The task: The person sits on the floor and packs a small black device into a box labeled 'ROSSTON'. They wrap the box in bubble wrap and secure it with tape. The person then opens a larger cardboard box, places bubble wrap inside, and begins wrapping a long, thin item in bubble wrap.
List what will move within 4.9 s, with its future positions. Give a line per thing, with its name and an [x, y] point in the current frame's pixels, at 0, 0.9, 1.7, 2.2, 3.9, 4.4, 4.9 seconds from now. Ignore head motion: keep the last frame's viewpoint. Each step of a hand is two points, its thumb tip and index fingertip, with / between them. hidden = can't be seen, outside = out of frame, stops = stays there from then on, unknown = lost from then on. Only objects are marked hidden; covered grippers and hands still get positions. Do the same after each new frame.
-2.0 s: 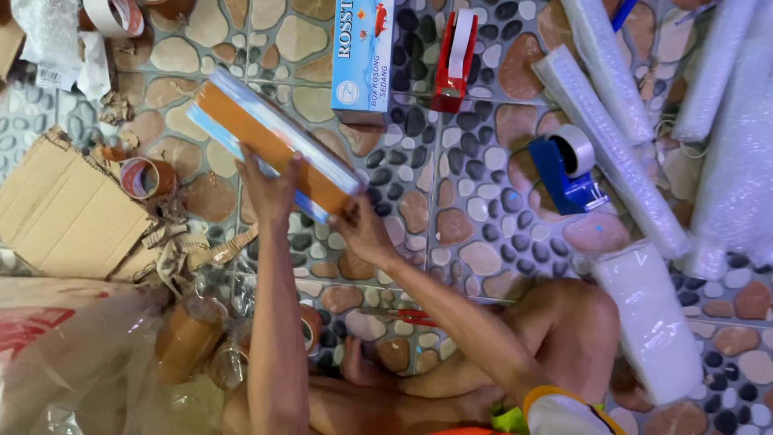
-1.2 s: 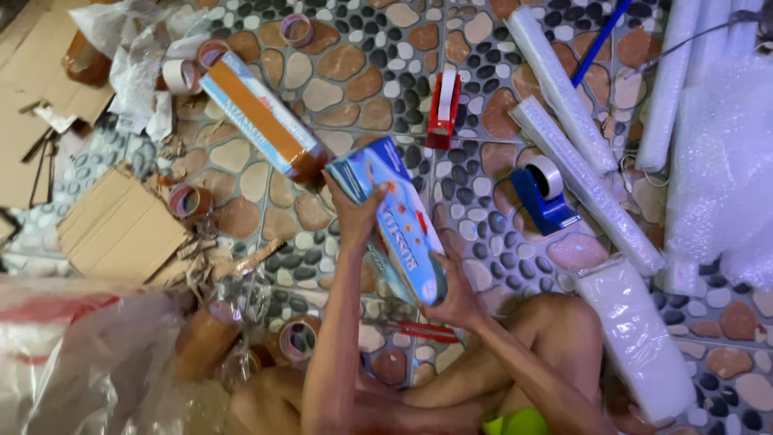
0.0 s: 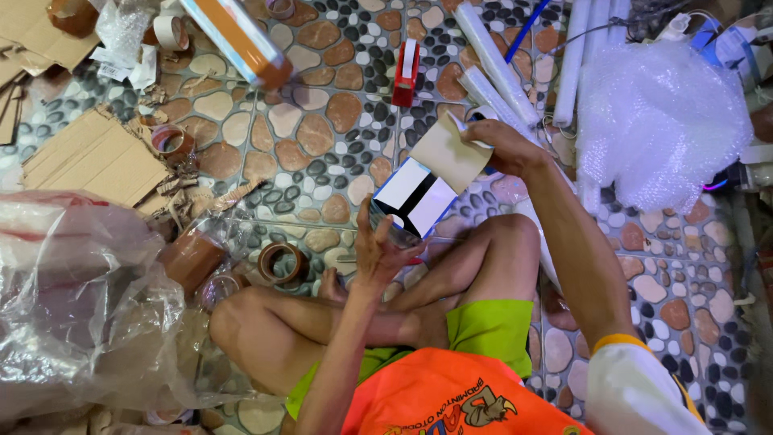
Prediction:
blue ROSSTON box: [417, 199] [445, 190] [287, 160] [284, 150] stops
black plastic filter tray: [417, 203] [442, 185] [390, 198] [417, 199] [413, 197] [420, 204] [420, 204]
black plastic lid with hole: hidden hidden [382, 195] [410, 200] [402, 159] stops
blue corrugated hose: [527, 29] hidden hidden hidden [441, 160] [433, 179] [461, 185]
large clear plastic bag of pads: [87, 302] [87, 302] [87, 302] [87, 302] [87, 302] [103, 278] [177, 309]
left hand: [428, 243]/[389, 224] [442, 252]/[398, 182] [275, 186]/[306, 156] [385, 239]/[397, 180] [363, 203]/[362, 195] [106, 254]/[119, 239] [310, 357]/[289, 363]
right hand: [463, 141]/[462, 142] [454, 208]/[472, 186] [447, 212]/[454, 211] [461, 211]/[465, 207] [442, 236]/[456, 202] [448, 300]/[445, 259] [539, 283]/[529, 257]

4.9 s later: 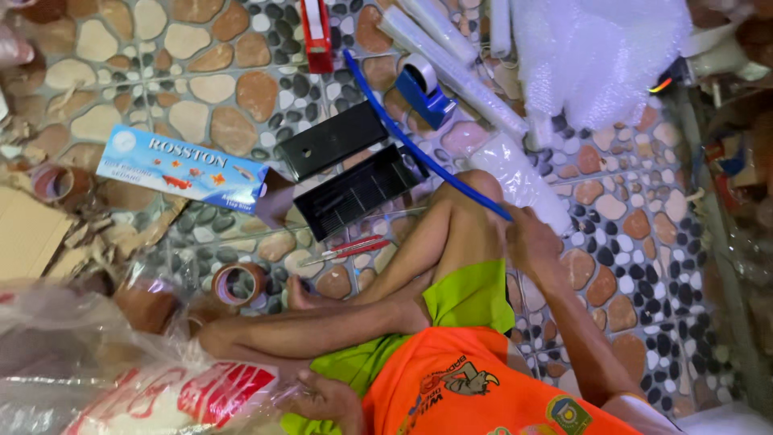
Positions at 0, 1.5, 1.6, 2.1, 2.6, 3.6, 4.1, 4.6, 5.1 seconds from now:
black plastic lid with hole: [332, 140] [332, 140] [332, 140] [332, 140] [332, 140] [332, 140] [332, 140] [332, 140] [331, 125]
blue corrugated hose: [411, 147] [369, 317] [388, 291] [376, 263] [319, 200] hidden hidden hidden hidden
white filter pad pack with red print: hidden [416, 258] [416, 260] [401, 264] [440, 170] [360, 181] [367, 188] stops
large clear plastic bag of pads: [133, 369] [87, 366] stops
left hand: [294, 382]/[273, 395] [306, 356]/[279, 303] [390, 352]/[365, 311] [379, 292]/[365, 233] [356, 195]/[351, 184] [363, 204]/[355, 187] [354, 215]/[348, 198] [381, 196]/[340, 190] [382, 189]/[342, 188]
right hand: [514, 239]/[498, 212] [418, 298]/[408, 289] [409, 304]/[403, 283] [387, 259]/[378, 226] [465, 199]/[454, 179] [369, 204]/[367, 198] [395, 180]/[392, 178] [387, 193]/[386, 188] [368, 150]/[334, 107]

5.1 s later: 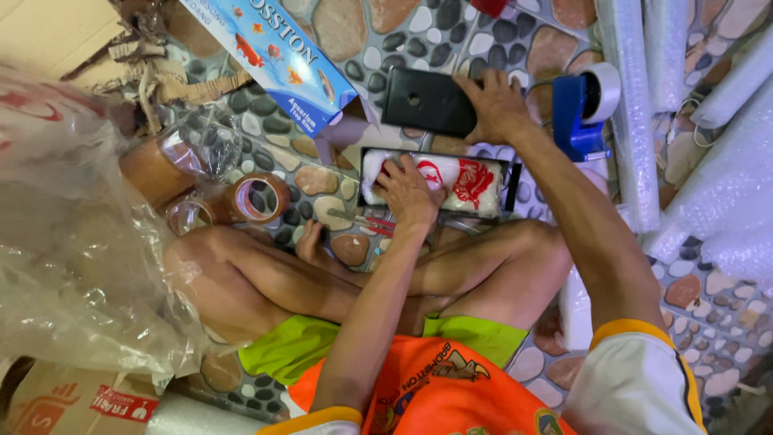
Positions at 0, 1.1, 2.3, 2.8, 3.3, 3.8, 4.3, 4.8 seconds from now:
blue ROSSTON box: [275, 48] [275, 48] [264, 34] [296, 113] [405, 215] [449, 182] [399, 204] [387, 203]
black plastic filter tray: [437, 185] [417, 205] [423, 169] [463, 157] outside [425, 298] [335, 291] hidden
black plastic lid with hole: [442, 104] [422, 184] [417, 168] [452, 150] [597, 279] hidden hidden hidden
left hand: [449, 198]/[409, 173] [378, 196]/[357, 188] [304, 104]/[349, 64] [363, 168]/[380, 81] [459, 267]/[477, 196] [437, 265]/[356, 192] [417, 255]/[336, 196] [413, 271]/[367, 218]
right hand: [463, 150]/[459, 76] [452, 231]/[443, 172] [440, 218]/[432, 152] [465, 218]/[480, 143] [587, 346]/[553, 267] [397, 246]/[410, 221] [486, 278]/[536, 252] [390, 245]/[405, 201]

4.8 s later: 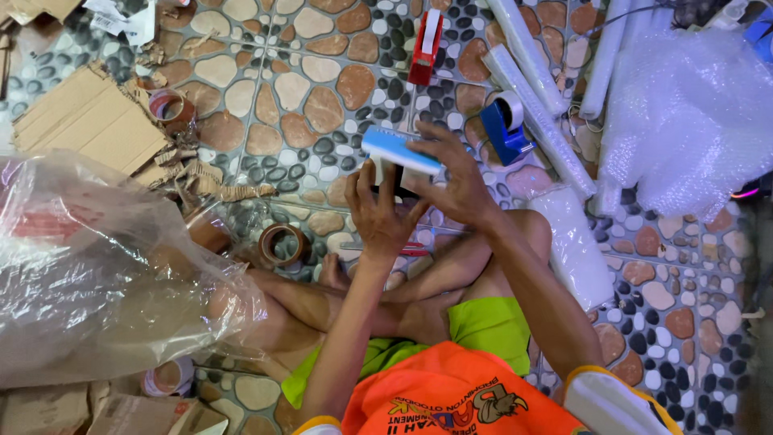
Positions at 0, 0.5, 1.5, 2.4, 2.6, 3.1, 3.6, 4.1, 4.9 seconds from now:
blue ROSSTON box: [401, 160] [404, 167] [405, 164] [412, 160] [375, 196] [402, 133] [296, 185] [250, 196] [371, 154]
bubble wrap sheet: hidden hidden hidden hidden [715, 138] [716, 136] [641, 62] [377, 141] [409, 156]
left hand: [430, 202]/[390, 175] [415, 214]/[398, 209] [394, 206]/[398, 203] [427, 213]/[389, 182] [413, 219]/[349, 228] [414, 182]/[371, 142] [298, 198]/[276, 196] [256, 195]/[219, 217] [371, 204]/[362, 125]
right hand: [410, 184]/[413, 145] [414, 204]/[398, 184] [407, 205]/[401, 175] [541, 151]/[551, 138] [607, 152]/[638, 140] [757, 118]/[737, 138] [569, 76]/[567, 63] [340, 241]/[348, 232] [439, 229]/[432, 221]

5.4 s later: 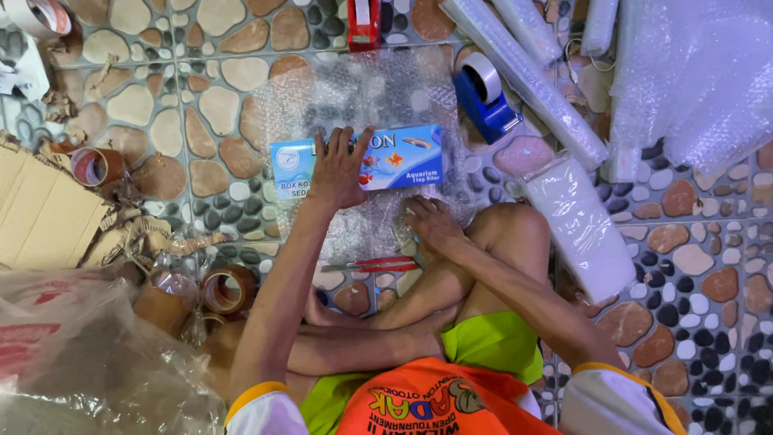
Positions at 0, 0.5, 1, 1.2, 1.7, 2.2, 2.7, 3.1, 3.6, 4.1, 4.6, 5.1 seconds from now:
blue ROSSTON box: [356, 162] [355, 155] [355, 158] [355, 158] [355, 158] [355, 158] [352, 153] [359, 183] [434, 142] [373, 135] [331, 151] [327, 155]
bubble wrap sheet: [362, 155] [361, 150] [349, 141] [345, 143] [335, 145] [331, 134] [335, 134] [353, 179] [272, 162] [297, 176] [300, 172] [290, 177]
left hand: [363, 203]/[370, 134] [365, 195]/[360, 126] [385, 244]/[359, 203] [333, 226]/[330, 222] [325, 233]/[306, 213] [239, 195]/[231, 193] [351, 203]/[340, 188] [356, 264]/[358, 256] [312, 211]/[290, 191] [378, 246]/[339, 211] [350, 251]/[348, 231] [342, 252]/[331, 241]
right hand: [410, 230]/[405, 227] [414, 222]/[409, 221] [408, 190]/[402, 188] [410, 188]/[405, 181] [417, 162]/[422, 157] [409, 154]/[416, 148] [336, 155]/[344, 135] [364, 230]/[331, 173] [415, 194]/[414, 131] [372, 189]/[324, 138] [324, 190]/[267, 160] [397, 210]/[386, 201]

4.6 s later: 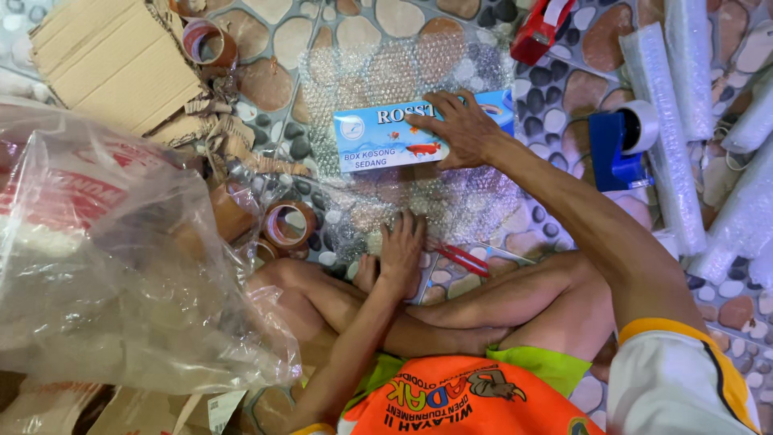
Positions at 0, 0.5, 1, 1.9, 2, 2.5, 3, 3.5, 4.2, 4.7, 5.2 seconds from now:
blue ROSSTON box: [424, 132] [413, 133] [413, 133] [435, 169] [432, 169] [433, 189] [427, 187] [427, 194] [419, 190] [421, 188] [424, 183]
bubble wrap sheet: [411, 145] [411, 146] [434, 179] [426, 189] [424, 188] [434, 174] [427, 190] [426, 193] [427, 162] [426, 151] [420, 171]
left hand: [420, 240]/[425, 220] [418, 240]/[414, 225] [404, 258]/[406, 254] [398, 265]/[410, 245] [397, 267]/[406, 253] [387, 240]/[391, 236] [394, 265]/[392, 258] [388, 271]/[392, 258] [369, 189]/[366, 183] [451, 229]/[450, 200] [450, 226]/[453, 196]
right hand: [435, 174]/[400, 122] [495, 222]/[488, 210] [480, 265]/[480, 253] [437, 230]/[412, 174] [429, 235]/[414, 176] [481, 261]/[478, 253] [471, 234]/[462, 164] [458, 251]/[461, 191] [446, 200]/[462, 167] [429, 174]/[447, 157] [468, 169]/[471, 161]

